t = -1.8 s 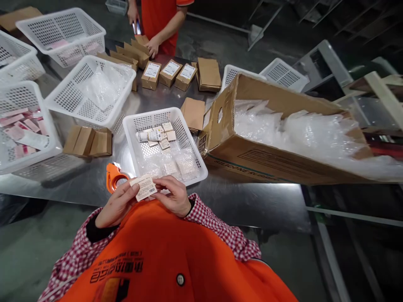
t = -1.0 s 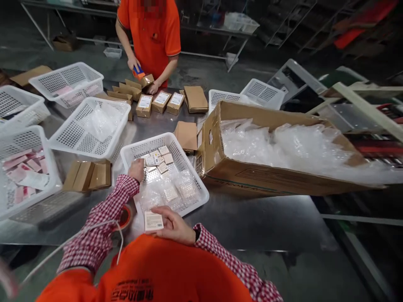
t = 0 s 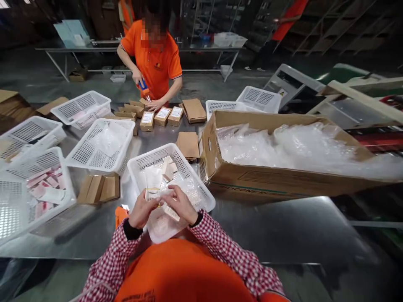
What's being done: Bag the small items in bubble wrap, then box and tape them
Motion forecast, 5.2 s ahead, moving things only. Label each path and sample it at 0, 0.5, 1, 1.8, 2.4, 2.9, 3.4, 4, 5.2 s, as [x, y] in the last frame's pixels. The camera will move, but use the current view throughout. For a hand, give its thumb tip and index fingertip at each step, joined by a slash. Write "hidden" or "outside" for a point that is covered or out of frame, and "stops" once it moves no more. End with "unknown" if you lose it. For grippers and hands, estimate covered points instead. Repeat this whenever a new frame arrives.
small cream printed box: [171, 211] [180, 197] [176, 212] [182, 239] [181, 244] [184, 244] [193, 208] [181, 256] [180, 252]
white barcode shipping label: [156, 195] [133, 196] [151, 201] [147, 210] [153, 216] [153, 221] [160, 228] [156, 225] [156, 223]
left hand: [161, 197]/[159, 189] [135, 194]/[134, 199] [149, 216]/[150, 204] [123, 215]/[136, 198] [147, 213]/[148, 204] [142, 225]/[147, 212] [160, 244]/[160, 236] [158, 243]/[152, 238] [159, 238]/[152, 236]
right hand: [164, 194]/[167, 188] [170, 182]/[171, 188] [161, 194]/[160, 197] [160, 226]/[164, 235] [167, 218]/[162, 229] [171, 225]/[166, 225] [176, 202]/[172, 200] [162, 237]/[156, 226] [161, 233]/[155, 225]

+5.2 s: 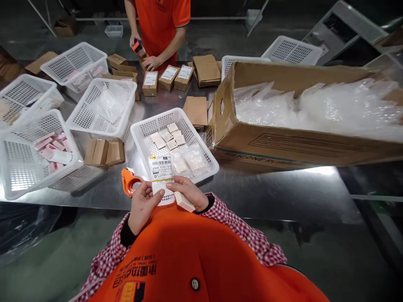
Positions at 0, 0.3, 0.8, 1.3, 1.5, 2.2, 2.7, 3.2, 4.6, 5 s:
small cream printed box: [184, 201] [184, 202] [179, 190] [169, 179] [165, 183] [158, 187] [156, 186] [156, 186] [164, 143] [164, 143]
white barcode shipping label: [162, 178] [161, 178] [150, 172] [153, 172] [152, 173] [151, 174] [150, 172] [151, 172] [154, 141] [154, 141]
left hand: [164, 190]/[157, 189] [164, 189]/[157, 189] [157, 184]/[147, 178] [163, 189]/[164, 181] [158, 189]/[163, 183] [155, 198]/[159, 194] [154, 198]/[158, 193] [154, 198]/[157, 192] [156, 153]/[157, 154] [156, 154]/[157, 153]
right hand: [167, 185]/[160, 180] [166, 185]/[159, 180] [177, 169]/[171, 176] [170, 180]/[169, 168] [168, 181]/[165, 171] [164, 180]/[162, 174] [164, 180]/[162, 173] [164, 179]/[162, 173] [191, 141]/[189, 139] [193, 118]/[193, 117]

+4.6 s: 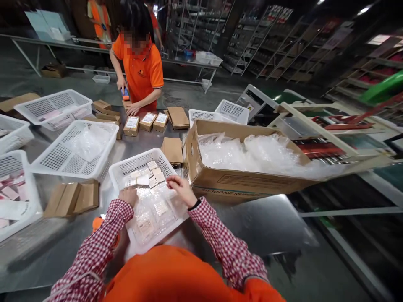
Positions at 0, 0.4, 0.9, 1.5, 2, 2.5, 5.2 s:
clear bubble wrap bag: hidden hidden hidden [236, 154] [209, 227] [157, 248] [165, 238]
left hand: [135, 194]/[136, 194] [135, 195]/[136, 193] [135, 196]/[136, 193] [119, 220]/[116, 214] [174, 222]/[164, 190] [155, 239]/[155, 234] [156, 243]/[157, 227]
right hand: [168, 184]/[167, 181] [168, 164]/[169, 162] [223, 162]/[222, 155] [241, 140]/[236, 142] [212, 183]/[206, 189] [159, 223]/[156, 212] [162, 237]/[157, 225]

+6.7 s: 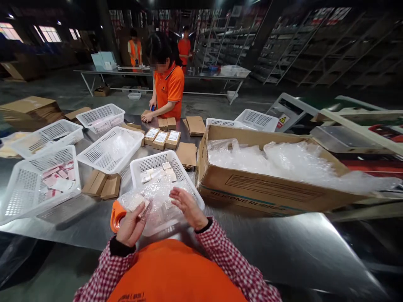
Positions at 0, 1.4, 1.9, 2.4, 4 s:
clear bubble wrap bag: [151, 206] [155, 198] [157, 211] [154, 211] [152, 204]
small cream square box: [140, 206] [164, 211] [159, 235] [164, 233] [241, 160]
left hand: [145, 203]/[147, 196] [162, 209]/[166, 204] [162, 208]/[164, 206] [156, 222]/[153, 203] [154, 222]/[155, 213]
right hand: [177, 193]/[172, 189] [159, 224]/[163, 201] [158, 239]/[158, 230] [163, 228]/[159, 218] [236, 156]/[240, 155]

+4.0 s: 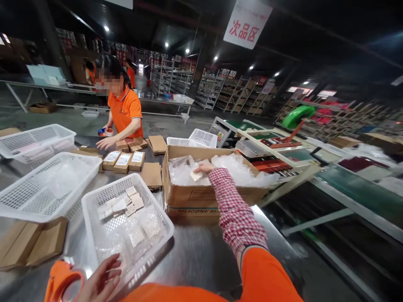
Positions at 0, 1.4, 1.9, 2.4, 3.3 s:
clear bubble wrap bag: [113, 247] [116, 209] [111, 211] stops
clear bubble wrap pouch: [184, 172] [191, 214] [175, 235] [148, 258] [145, 273]
small cream square box: [196, 174] [214, 242] [206, 255] [163, 279] hidden
left hand: [116, 273]/[117, 258] [108, 214]/[108, 212] [149, 242]/[154, 237] [142, 230]/[131, 242] [144, 237]/[146, 233]
right hand: [192, 172]/[196, 170] [219, 231]/[208, 226] [209, 232]/[197, 237] [165, 265]/[156, 242] [142, 251]/[136, 250]

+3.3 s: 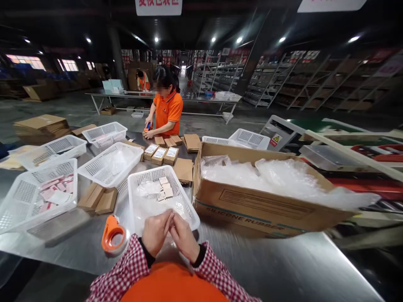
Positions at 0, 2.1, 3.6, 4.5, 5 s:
clear bubble wrap pouch: [169, 243] [158, 231] [160, 254] [162, 219] [161, 218]
left hand: [171, 215]/[173, 213] [149, 227]/[151, 225] unknown
right hand: [168, 225]/[164, 224] [179, 221]/[173, 216] [168, 267]/[155, 242] [165, 226]/[169, 214] [163, 223]/[161, 222]

